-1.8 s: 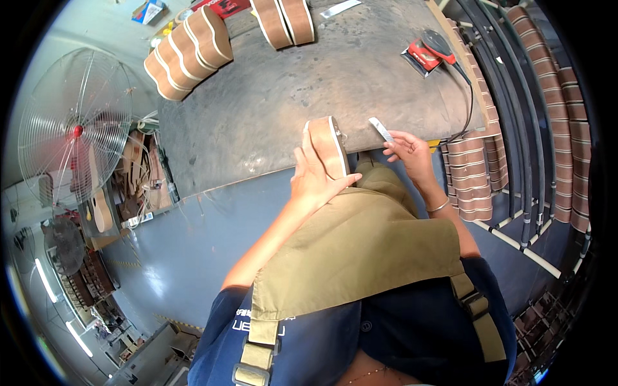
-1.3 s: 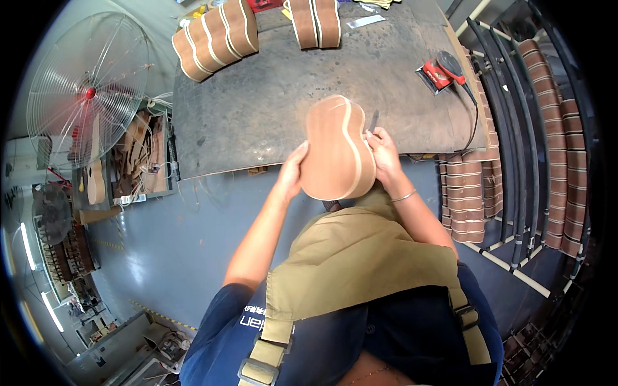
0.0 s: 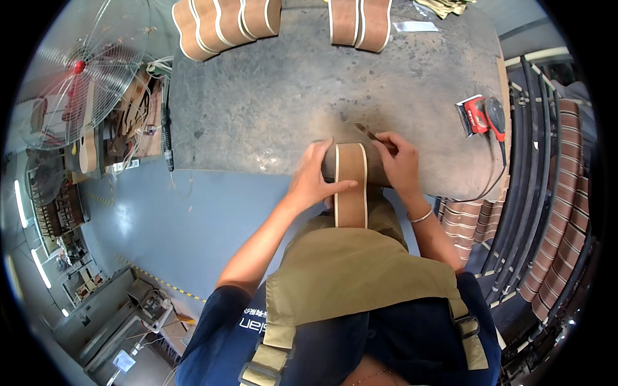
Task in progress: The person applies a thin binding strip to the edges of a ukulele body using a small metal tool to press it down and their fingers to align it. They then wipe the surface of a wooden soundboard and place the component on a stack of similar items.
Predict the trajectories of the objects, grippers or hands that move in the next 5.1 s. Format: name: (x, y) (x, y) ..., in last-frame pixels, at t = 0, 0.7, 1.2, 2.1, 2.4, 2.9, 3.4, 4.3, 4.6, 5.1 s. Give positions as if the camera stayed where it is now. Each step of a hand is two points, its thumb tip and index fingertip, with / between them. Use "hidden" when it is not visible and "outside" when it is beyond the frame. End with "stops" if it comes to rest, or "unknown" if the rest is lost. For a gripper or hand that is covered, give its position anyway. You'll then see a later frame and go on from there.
wooden ukulele body: (351, 183) (351, 182) (350, 178) (349, 177) (349, 174) (351, 179) (348, 175) (351, 171) (351, 167) (353, 174)
thin metal scraper blade: (370, 135) (338, 140) (341, 151) (341, 151) (341, 177) (353, 165) (352, 138) (358, 133) (354, 166) (357, 131)
left hand: (349, 179)/(329, 140) (321, 145)/(327, 141) (318, 151)/(329, 148) (320, 158)/(333, 152) (321, 181)/(327, 180) (337, 167)/(339, 166) (338, 139)/(341, 138) (343, 134)/(346, 132) (339, 171)/(347, 169) (344, 137)/(345, 138)
right hand: (378, 140)/(380, 141) (351, 144)/(347, 140) (360, 154)/(348, 145) (361, 159)/(355, 154) (358, 185)/(355, 181) (368, 169)/(369, 165) (375, 149)/(361, 136) (377, 142)/(363, 133) (378, 176)/(361, 166) (383, 141)/(366, 133)

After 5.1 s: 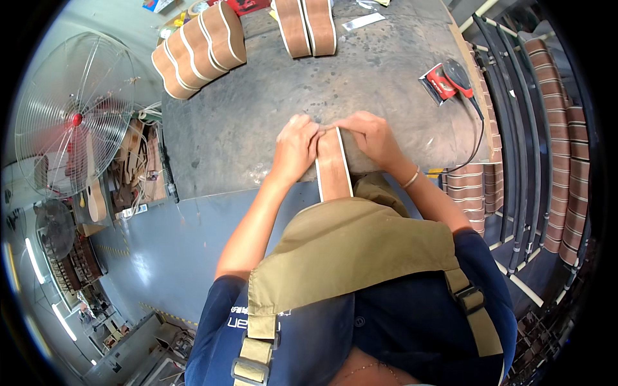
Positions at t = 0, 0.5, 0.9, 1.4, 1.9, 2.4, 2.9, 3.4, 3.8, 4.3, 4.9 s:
wooden ukulele body: (333, 166) (332, 161) (333, 165) (334, 169) (337, 168) (341, 172) (323, 145) (344, 177) (342, 157) stops
thin metal scraper blade: (327, 127) (338, 168) (346, 191) (347, 209) (345, 181) (374, 185) (394, 177) (329, 154) (333, 120) (328, 137) (339, 190)
left hand: (318, 136)/(318, 137) (324, 174)/(327, 173) (330, 192)/(332, 192) (334, 210)/(337, 209) (331, 184)/(330, 184) (317, 169)/(342, 146) (312, 181)/(291, 158) (347, 200)/(332, 182) (334, 171)/(302, 120) (312, 142)/(314, 138) (323, 194)/(329, 190)
right hand: (352, 129)/(336, 126) (358, 170)/(341, 167) (364, 190)/(351, 184) (362, 209)/(354, 203) (360, 183)/(354, 178) (383, 191)/(381, 188) (399, 191)/(397, 182) (349, 158)/(347, 153) (348, 122)/(349, 118) (344, 135)/(340, 133) (361, 184)/(353, 182)

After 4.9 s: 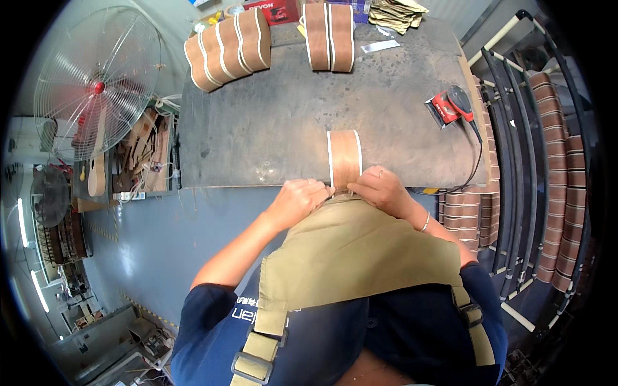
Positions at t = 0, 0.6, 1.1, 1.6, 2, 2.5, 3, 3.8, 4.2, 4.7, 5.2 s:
wooden ukulele body: (345, 162) (340, 163) (344, 154) (346, 164) (344, 142) (343, 157) (342, 159) (344, 158) (339, 146) (340, 150) (339, 151)
thin metal scraper blade: (341, 191) (346, 131) (349, 173) (394, 169) (428, 188) (383, 129) (347, 117) (373, 181) (372, 189) (382, 130) (371, 139)
left hand: (325, 194)/(331, 190) (334, 132)/(335, 132) (335, 181)/(339, 178) (340, 179)/(365, 164) (336, 148)/(322, 131) (340, 135)/(328, 107) (342, 135)/(336, 112) (343, 129)/(336, 108) (318, 138)/(301, 118) (325, 148)/(334, 126) (323, 148)/(331, 124)
right hand: (362, 188)/(355, 184) (356, 133)/(348, 130) (366, 184)/(357, 170) (401, 183)/(398, 173) (420, 197)/(419, 190) (384, 134)/(379, 128) (353, 120)/(346, 115) (371, 184)/(370, 177) (373, 196)/(370, 189) (384, 132)/(378, 127) (371, 142)/(368, 137)

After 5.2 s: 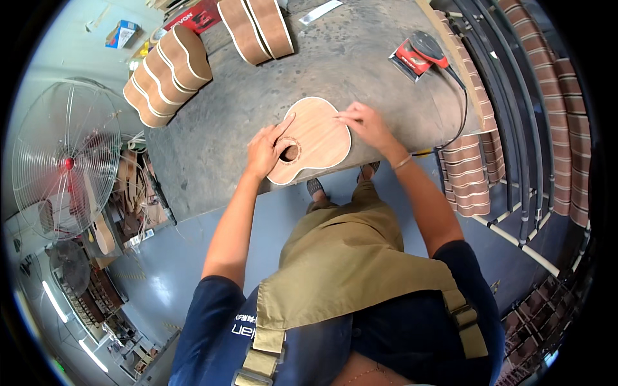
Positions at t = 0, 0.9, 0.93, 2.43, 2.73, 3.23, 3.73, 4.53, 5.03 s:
wooden ukulele body: (310, 140) (315, 155) (314, 156) (312, 148) (302, 142) (313, 145) stops
thin metal scraper blade: (339, 117) (330, 109) (333, 111) (368, 187) (393, 177) (387, 127) (298, 94) (340, 137) (300, 205)
left hand: (292, 143)/(292, 116) (323, 167)/(322, 121) (323, 168)/(322, 121) (309, 200)/(326, 182) (288, 144)/(279, 111) (323, 127)/(326, 105) (296, 108)/(291, 94) (296, 103)/(292, 95) (298, 97)/(293, 91)
right hand: (341, 120)/(336, 116) (331, 114)/(326, 109) (335, 116)/(330, 111) (368, 186)/(365, 179) (384, 175)/(385, 169) (388, 127)/(385, 128) (305, 94)/(298, 93) (343, 139)/(336, 135) (304, 207)/(298, 203)

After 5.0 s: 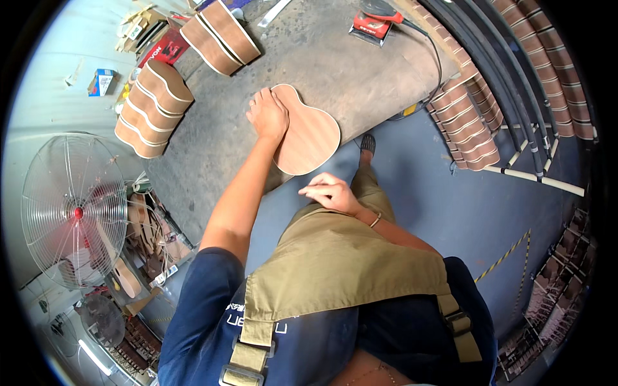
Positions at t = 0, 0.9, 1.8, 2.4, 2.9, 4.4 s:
wooden ukulele body: (303, 132) (308, 120) (310, 115) (302, 111) (301, 111) (318, 110)
thin metal scraper blade: (305, 194) (300, 80) (330, 128) (320, 70) (329, 118) (344, 147)
left hand: (276, 94)/(270, 90) (313, 152)/(281, 130) (314, 141)/(283, 130) (317, 142)/(288, 132) (317, 141)/(287, 131) (325, 132)/(292, 122)
right hand: (309, 195)/(303, 193) (303, 80)/(297, 81) (329, 130)/(326, 124) (320, 72)/(315, 71) (330, 121)/(322, 116) (345, 153)/(339, 145)

